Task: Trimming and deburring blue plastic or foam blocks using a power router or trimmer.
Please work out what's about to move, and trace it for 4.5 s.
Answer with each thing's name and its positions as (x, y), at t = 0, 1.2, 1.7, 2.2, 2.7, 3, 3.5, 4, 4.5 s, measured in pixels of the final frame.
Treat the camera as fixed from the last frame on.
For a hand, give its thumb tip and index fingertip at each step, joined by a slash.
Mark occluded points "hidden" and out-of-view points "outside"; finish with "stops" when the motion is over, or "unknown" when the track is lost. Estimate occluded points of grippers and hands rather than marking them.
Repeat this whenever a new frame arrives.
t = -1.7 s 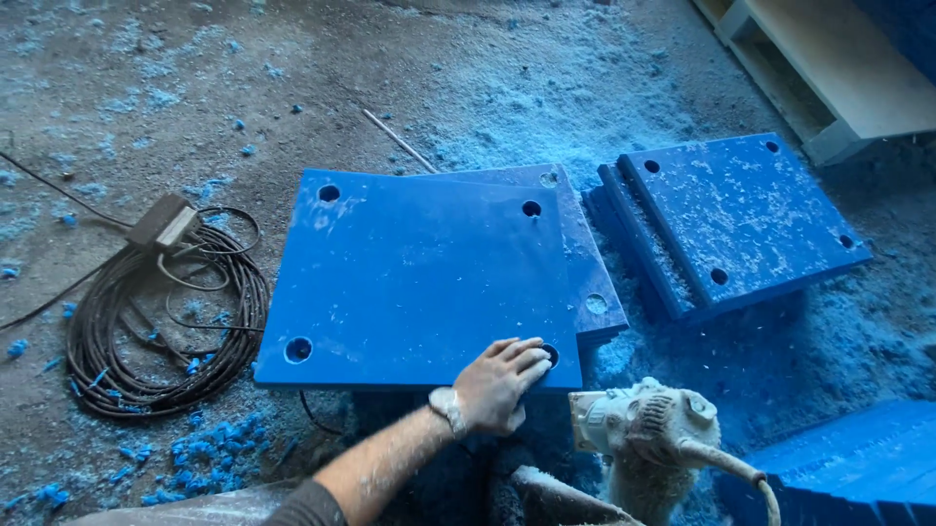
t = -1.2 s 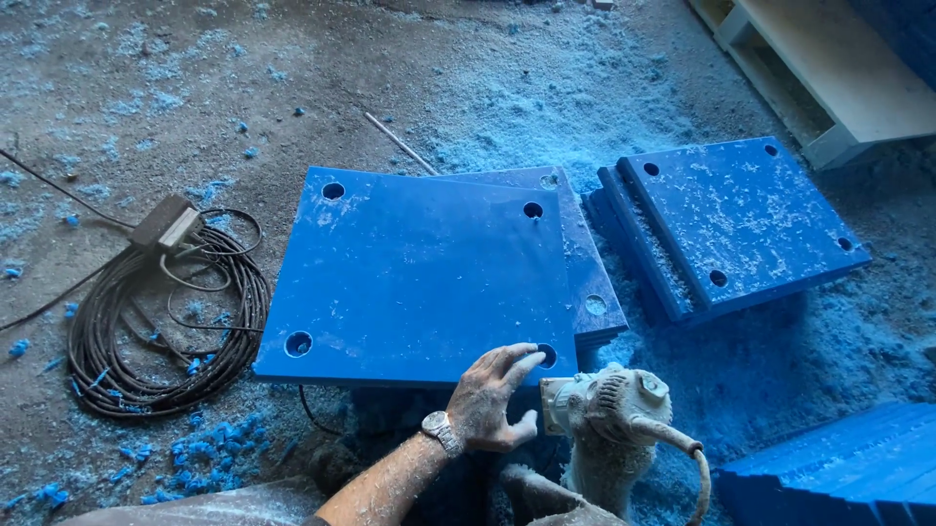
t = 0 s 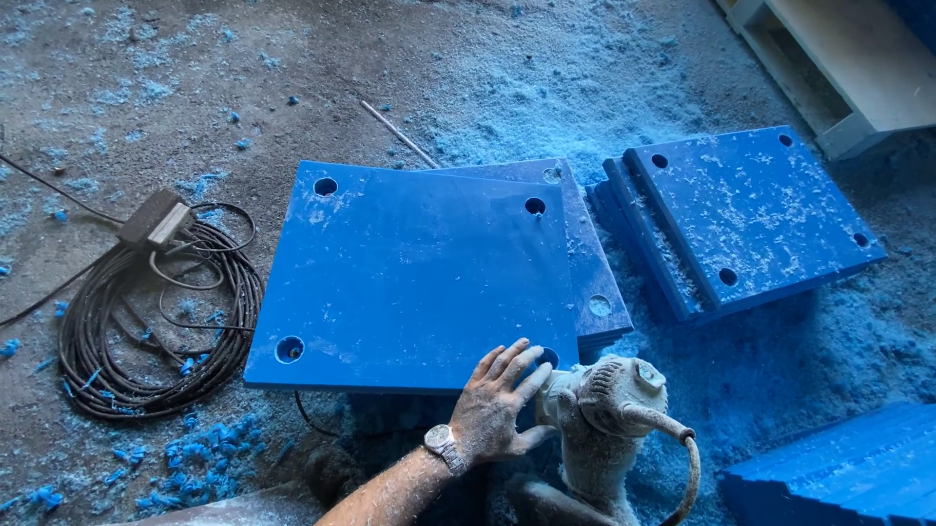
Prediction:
dusty corded handheld trim router: (604, 397) (623, 401) (626, 401) (631, 401) (632, 401) (632, 399) (626, 393) (623, 393) (622, 387)
left hand: (551, 433)/(546, 366) (565, 437)/(559, 372) (567, 438)/(561, 373) (570, 439)/(563, 374) (572, 439)/(563, 374) (571, 437)/(563, 372) (552, 432)/(550, 364) (538, 415)/(533, 375) (542, 412)/(534, 375)
right hand: (573, 406)/(599, 382) (582, 401)/(622, 378) (583, 404)/(624, 381) (587, 405)/(625, 385) (591, 405)/(633, 385) (591, 404)/(633, 385) (586, 398)/(627, 377) stops

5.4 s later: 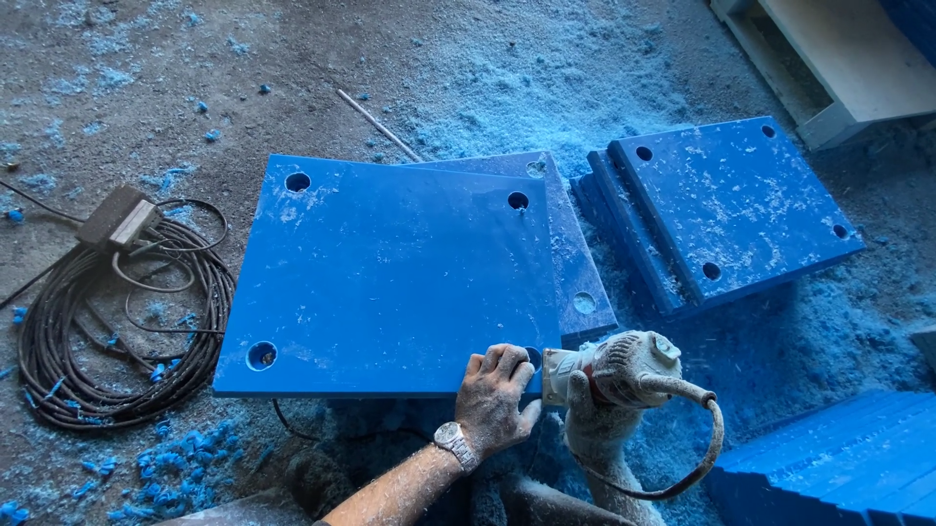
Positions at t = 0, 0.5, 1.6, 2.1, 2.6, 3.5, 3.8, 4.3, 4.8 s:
dusty corded handheld trim router: (616, 371) (615, 364) (613, 348) (612, 342) (610, 334) (610, 323) (609, 319) (608, 314) (608, 307)
right hand: (575, 375)/(618, 356) (576, 371)/(616, 353) (571, 356)/(618, 338) (570, 348)/(616, 332) (569, 341)/(615, 324) (568, 331)/(616, 312) (566, 327)/(614, 311) (566, 322)/(613, 304) (567, 316)/(613, 298)

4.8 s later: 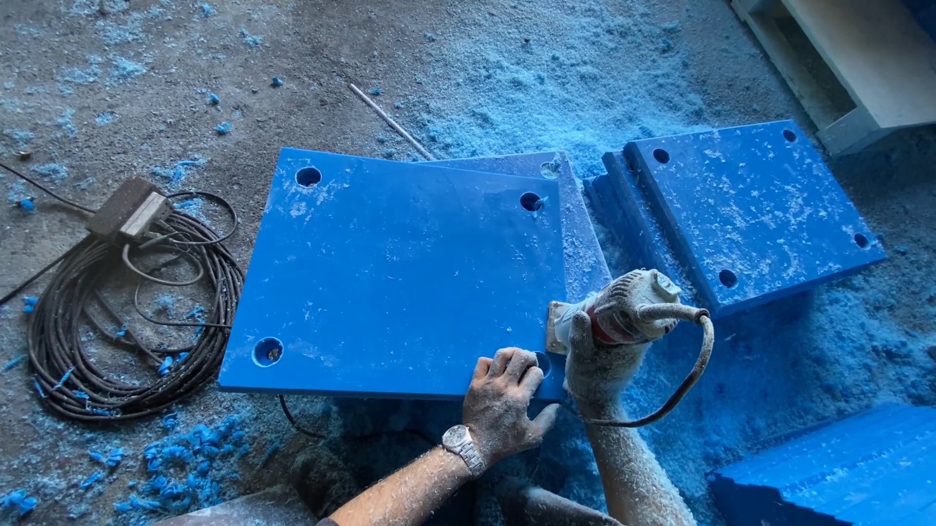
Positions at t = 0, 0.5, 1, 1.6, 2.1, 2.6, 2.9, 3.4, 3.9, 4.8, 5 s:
blue plastic plate with four corner holes: (401, 270) (401, 272) (403, 270) (403, 270) (401, 270) (395, 272) (394, 306) (407, 353) (400, 342) stops
dusty corded handheld trim router: (619, 311) (619, 306) (618, 296) (618, 287) (618, 296) (618, 306) (611, 332) (629, 412) (623, 399) (622, 389) (622, 387)
left hand: (555, 413)/(535, 378) (556, 413)/(536, 378) (556, 413)/(538, 377) (557, 412)/(538, 378) (557, 414)/(539, 380) (559, 415)/(542, 380) (545, 461)/(532, 420) (542, 402)/(514, 402) (522, 258)/(512, 227) stops
right hand: (576, 319)/(623, 302) (576, 313)/(624, 297) (576, 305)/(624, 288) (575, 294)/(623, 278) (575, 305)/(623, 288) (579, 317)/(621, 299) (569, 342)/(618, 322) (596, 412)/(639, 385) (588, 402)/(623, 386) (587, 389)/(619, 375) (587, 387)/(624, 372)

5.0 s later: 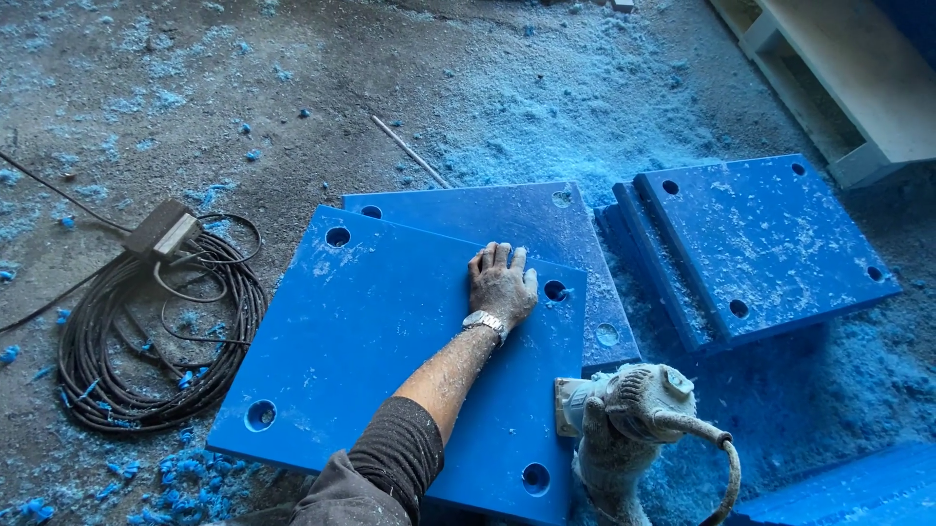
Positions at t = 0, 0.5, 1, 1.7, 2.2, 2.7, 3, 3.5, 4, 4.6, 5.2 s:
dusty corded handheld trim router: (630, 403) (630, 396) (628, 391) (628, 380) (626, 373) (627, 365) (631, 361) (631, 357) (633, 349) (638, 341) (635, 328)
right hand: (595, 402)/(632, 389) (594, 397)/(637, 382) (591, 394)/(638, 381) (590, 382)/(629, 370) (592, 375)/(627, 365) (590, 368)/(627, 354) (590, 366)/(628, 351) (593, 357)/(629, 344) (595, 349)/(632, 336) (600, 344)/(634, 332) (601, 330)/(642, 318)

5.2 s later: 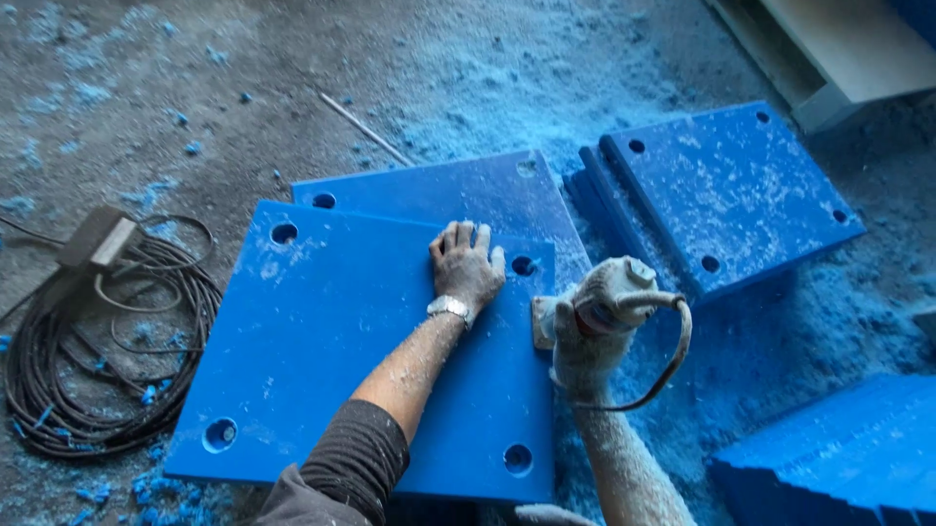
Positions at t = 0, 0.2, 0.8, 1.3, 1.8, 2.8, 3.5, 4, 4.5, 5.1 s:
blue plastic plate with four corner holes: (373, 351) (370, 341) (372, 333) (375, 332) (378, 331) (381, 328) (382, 331) (378, 335) (372, 340) (369, 346)
dusty corded handheld trim router: (598, 302) (599, 293) (604, 282) (605, 273) (606, 267) (610, 252) (608, 242) (605, 253) (604, 285) (602, 288)
left hand: (498, 252)/(485, 227) (497, 246)/(483, 222) (498, 242)/(483, 217) (500, 243)/(486, 218) (503, 244)/(487, 219) (504, 243)/(488, 217) (504, 245)/(488, 219) (512, 251)/(502, 225) (501, 216)/(495, 218) (508, 252)/(504, 244)
right hand: (564, 307)/(605, 292) (561, 301)/(602, 284) (564, 288)/(605, 272) (564, 280)/(607, 266) (566, 272)/(609, 259) (572, 258)/(624, 248) (572, 247)/(621, 237) (570, 260)/(617, 248) (565, 294)/(592, 277) (560, 298)/(593, 279)

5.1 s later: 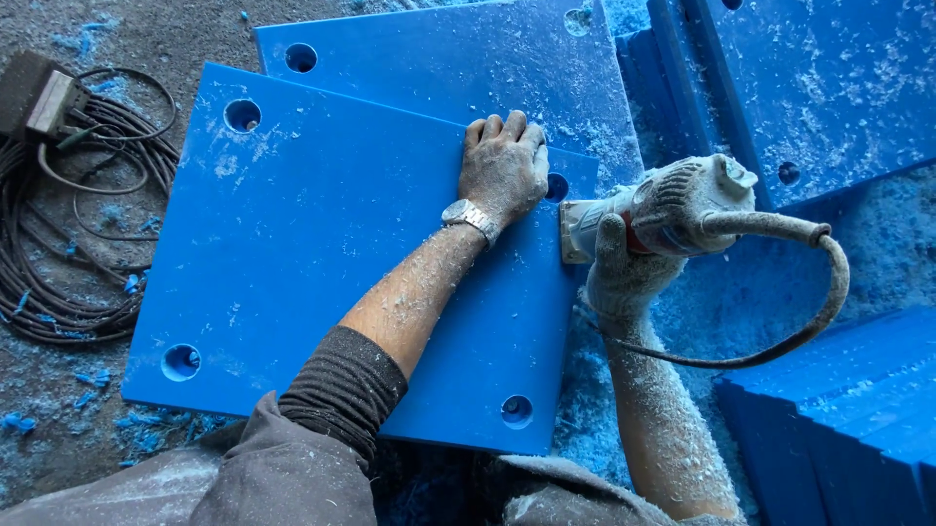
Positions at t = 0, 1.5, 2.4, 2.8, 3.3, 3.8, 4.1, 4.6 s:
dusty corded handheld trim router: (665, 212) (671, 180) (677, 164) (676, 158) (677, 148) (678, 134) (679, 127) (675, 120)
right hand: (609, 221)/(654, 199) (619, 190)/(663, 171) (623, 174)/(678, 157) (626, 170)/(682, 153) (625, 158)/(682, 141) (625, 143)/(691, 129) (627, 137)/(691, 122) (623, 131)/(696, 118)

